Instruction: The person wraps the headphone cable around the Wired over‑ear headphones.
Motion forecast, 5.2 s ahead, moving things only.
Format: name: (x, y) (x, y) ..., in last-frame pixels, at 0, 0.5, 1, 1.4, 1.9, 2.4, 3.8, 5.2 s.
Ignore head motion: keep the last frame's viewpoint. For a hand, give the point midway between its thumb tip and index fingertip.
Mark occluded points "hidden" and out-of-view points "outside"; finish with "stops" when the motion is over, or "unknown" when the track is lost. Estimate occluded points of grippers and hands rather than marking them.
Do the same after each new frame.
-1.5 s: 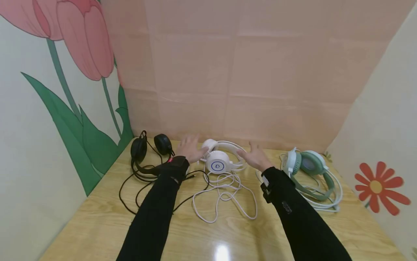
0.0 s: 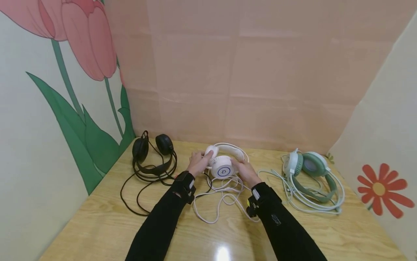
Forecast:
white wired over-ear headphones: (223, 162) (224, 163) (224, 164) (226, 161) (227, 154) (228, 148) (225, 140) (227, 145)
left hand: (220, 154) (218, 156) (224, 159) (224, 152) (223, 147) (219, 141) (219, 141) (219, 148)
right hand: (243, 161) (239, 160) (241, 158) (244, 156) (246, 152) (248, 144) (250, 143) (248, 140)

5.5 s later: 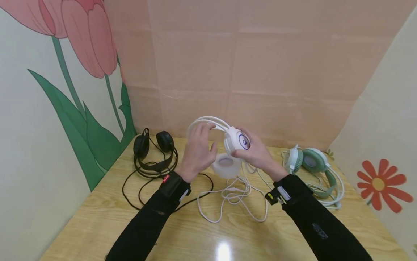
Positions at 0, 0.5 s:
white wired over-ear headphones: (229, 144) (231, 154)
right hand: (244, 140) (241, 148)

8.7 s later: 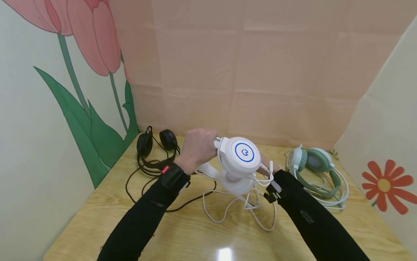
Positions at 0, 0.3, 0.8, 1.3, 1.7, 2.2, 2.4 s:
white wired over-ear headphones: (235, 161) (235, 159) (235, 156) (234, 152) (230, 147) (223, 145) (223, 145)
left hand: (226, 144) (227, 141) (226, 138) (224, 137) (219, 134) (213, 136) (213, 137)

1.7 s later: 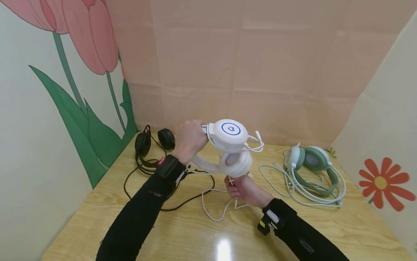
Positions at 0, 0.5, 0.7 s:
right hand: (239, 179) (245, 197) (255, 201)

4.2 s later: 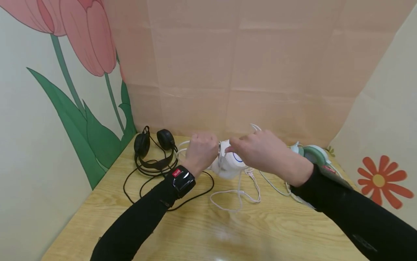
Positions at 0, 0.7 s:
white wired over-ear headphones: (225, 161) (233, 169)
left hand: (221, 144) (229, 152)
right hand: (247, 152) (257, 141)

